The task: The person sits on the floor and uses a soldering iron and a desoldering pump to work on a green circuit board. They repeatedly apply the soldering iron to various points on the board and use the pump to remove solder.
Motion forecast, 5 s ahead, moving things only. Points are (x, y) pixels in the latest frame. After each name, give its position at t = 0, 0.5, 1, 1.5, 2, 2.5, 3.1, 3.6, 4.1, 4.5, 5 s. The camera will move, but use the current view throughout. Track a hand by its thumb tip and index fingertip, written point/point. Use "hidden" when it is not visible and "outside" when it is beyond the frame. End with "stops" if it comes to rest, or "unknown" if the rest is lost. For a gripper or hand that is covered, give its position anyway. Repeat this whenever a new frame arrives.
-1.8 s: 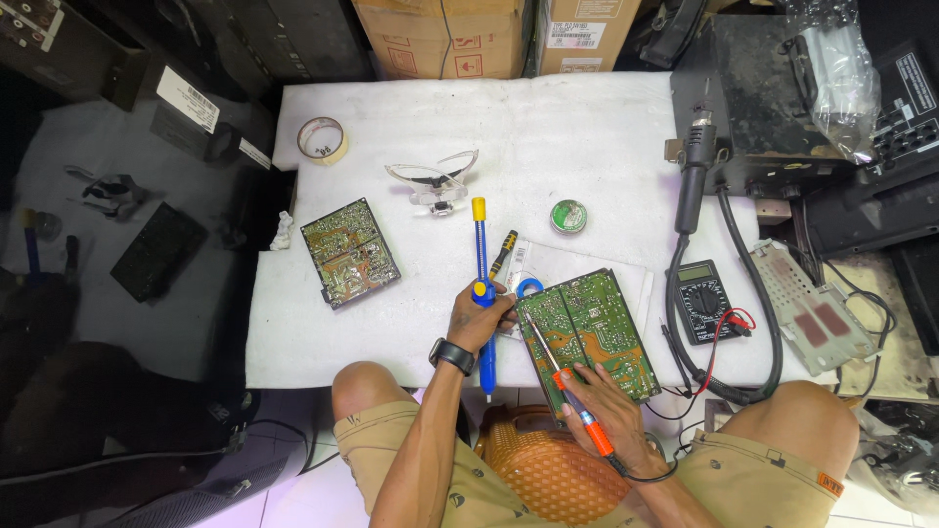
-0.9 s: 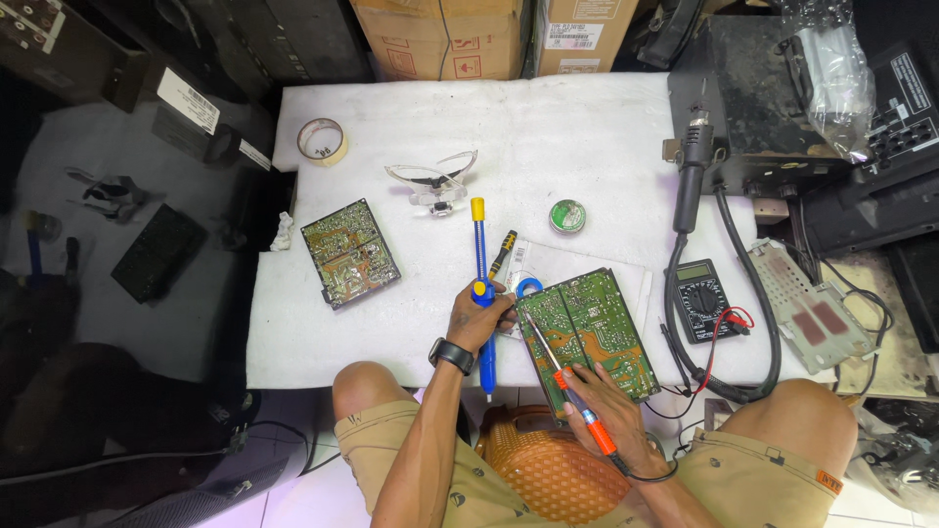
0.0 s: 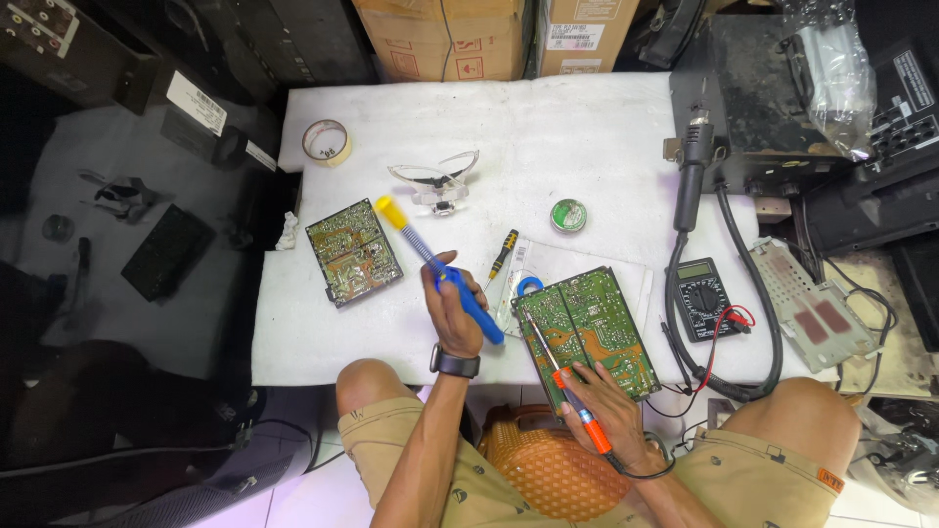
blue and yellow desoldering pump: (445, 274) (464, 272) (523, 327) (465, 303) (498, 315) (499, 315) (498, 313) (498, 314) (495, 314) (532, 345) (576, 436)
orange soldering iron: (569, 395) (570, 395) (582, 403) (593, 399) (585, 400) (585, 401) (580, 399) (580, 398) (583, 399) (668, 387) (683, 396)
left hand: (443, 282)/(455, 259) (477, 299)/(469, 256) (552, 350)/(531, 305) (493, 293)/(486, 298) (524, 317)/(516, 310) (522, 318)/(517, 311) (523, 317)/(516, 309) (523, 316)/(516, 308) (522, 316)/(515, 308) (559, 354)/(542, 350) (609, 438)/(591, 425)
right hand: (566, 405)/(565, 377) (566, 403)/(565, 377) (577, 412)/(577, 385) (590, 409)/(590, 377) (582, 413)/(583, 382) (582, 413)/(581, 383) (577, 410)/(577, 380) (576, 408)/(575, 378) (580, 410)/(578, 381) (662, 396)/(668, 360) (700, 416)/(678, 367)

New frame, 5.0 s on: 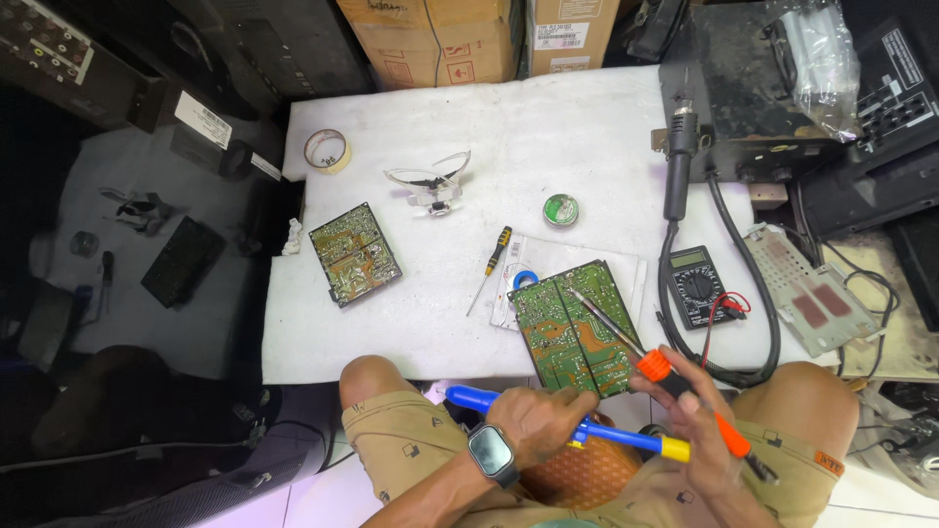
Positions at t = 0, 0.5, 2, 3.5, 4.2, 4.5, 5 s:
blue and yellow desoldering pump: (565, 421) (565, 442) (432, 299) stops
orange soldering iron: (668, 378) (633, 396) (563, 397) (553, 399) (561, 393) (567, 390) (568, 390)
left hand: (597, 422)/(580, 410) (632, 440)/(627, 432) (451, 290)/(437, 282) stops
right hand: (682, 396)/(664, 352) (648, 413)/(626, 372) (556, 407)/(560, 376) (543, 408)/(552, 379) (553, 402)/(557, 373) (559, 402)/(560, 374) (563, 402)/(564, 373)

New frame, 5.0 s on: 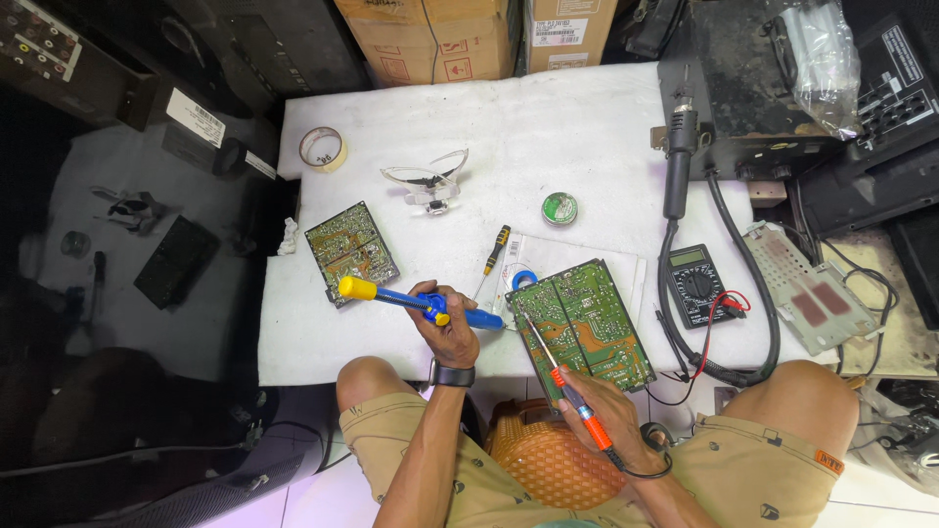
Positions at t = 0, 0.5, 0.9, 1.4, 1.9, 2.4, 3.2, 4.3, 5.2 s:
orange soldering iron: (568, 392) (599, 376) (628, 329) (617, 324) stops
right hand: (563, 404)/(564, 375) (594, 386)/(598, 348) (619, 330)/(616, 314) (609, 322)/(602, 308) stops

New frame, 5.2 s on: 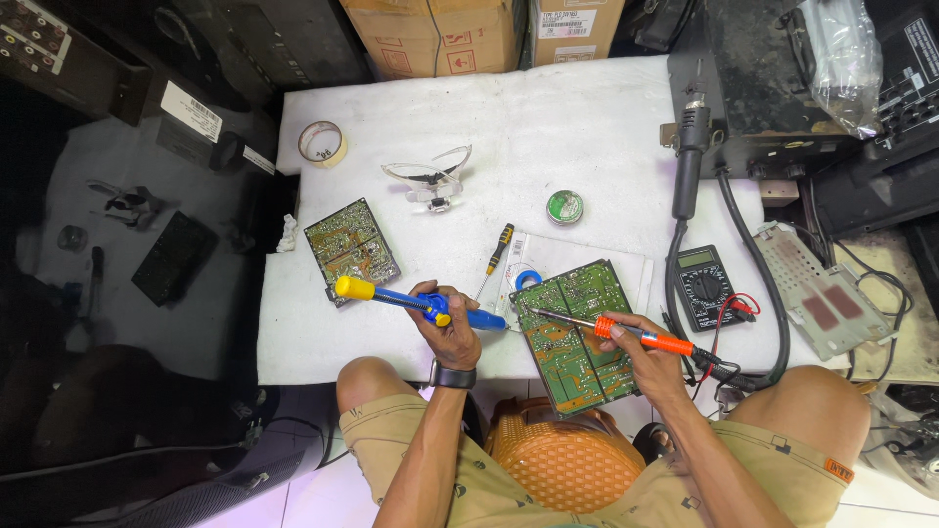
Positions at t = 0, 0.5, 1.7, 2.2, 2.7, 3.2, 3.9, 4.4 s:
blue and yellow desoldering pump: (430, 305) (430, 305) (428, 305) (426, 306) (424, 305) (425, 305) (427, 318) (549, 427)
orange soldering iron: (621, 331) (605, 362) (580, 390) (577, 395) (577, 397) (578, 397) (594, 395) (677, 405)
left hand: (455, 297)/(435, 285) (456, 298)/(436, 286) (452, 298)/(435, 285) (448, 298)/(431, 287) (450, 296)/(431, 286) (450, 297)/(431, 286) (454, 309)/(430, 294) (547, 416)/(556, 414)
right hand: (612, 330)/(605, 313) (590, 366)/(593, 341) (571, 396)/(573, 369) (571, 402)/(570, 375) (571, 405)/(572, 377) (572, 404)/(573, 378) (587, 407)/(591, 377) (685, 422)/(669, 372)

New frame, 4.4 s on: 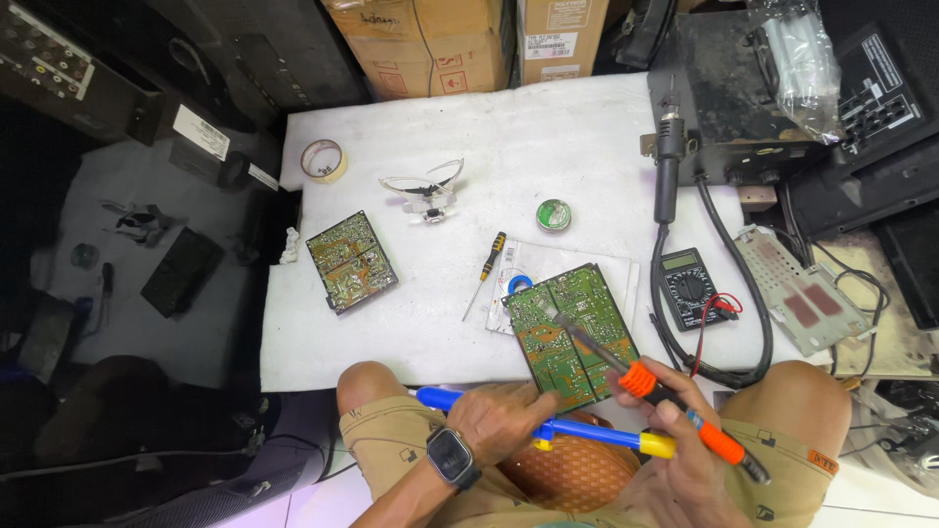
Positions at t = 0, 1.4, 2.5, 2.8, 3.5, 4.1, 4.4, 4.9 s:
blue and yellow desoldering pump: (537, 419) (432, 327) (449, 327) (447, 326) (448, 325) (510, 338) (430, 318) (486, 313)
orange soldering iron: (656, 393) (569, 403) (566, 403) (566, 403) (566, 403) (576, 401) stops
left hand: (535, 409)/(544, 406) (458, 327)/(434, 308) (474, 327)/(449, 308) (472, 327)/(447, 308) (473, 323)/(445, 304) (540, 332)/(516, 316) (462, 305)/(439, 304) (508, 317)/(501, 303)
right hand: (663, 407)/(649, 363) (562, 414)/(564, 382) (557, 412)/(561, 382) (557, 412)/(561, 381) (557, 412)/(561, 382) (570, 412)/(573, 382) stops

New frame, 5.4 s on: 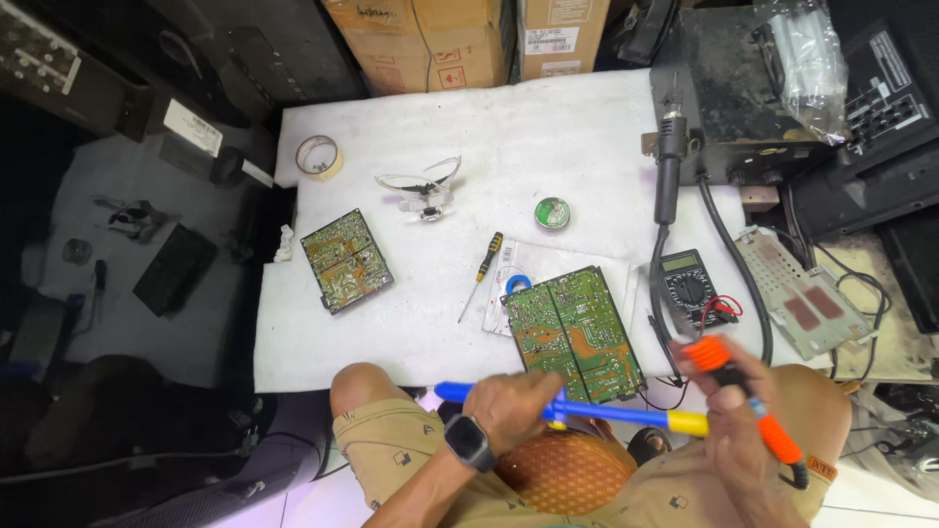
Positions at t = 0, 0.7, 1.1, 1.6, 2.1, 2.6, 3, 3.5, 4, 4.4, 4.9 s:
blue and yellow desoldering pump: (555, 406) (576, 455) (563, 368) (467, 301) stops
orange soldering iron: (720, 371) (655, 411) (752, 346) (590, 374) (585, 374) (584, 374) (578, 381) (577, 382) (577, 381) (571, 387) (569, 390)
left hand: (555, 398)/(550, 396) (649, 448)/(640, 446) (571, 377)/(570, 360) (496, 291)/(488, 293) (500, 301)/(489, 298) stops
right hand: (723, 393)/(719, 342) (673, 425)/(651, 384) (754, 366)/(756, 319) (577, 377)/(582, 353) (573, 378)/(579, 354) (573, 379)/(578, 353) (567, 384)/(570, 360) (566, 386)/(570, 361) (567, 387)/(573, 360) (561, 393)/(566, 367) (558, 396)/(563, 371)

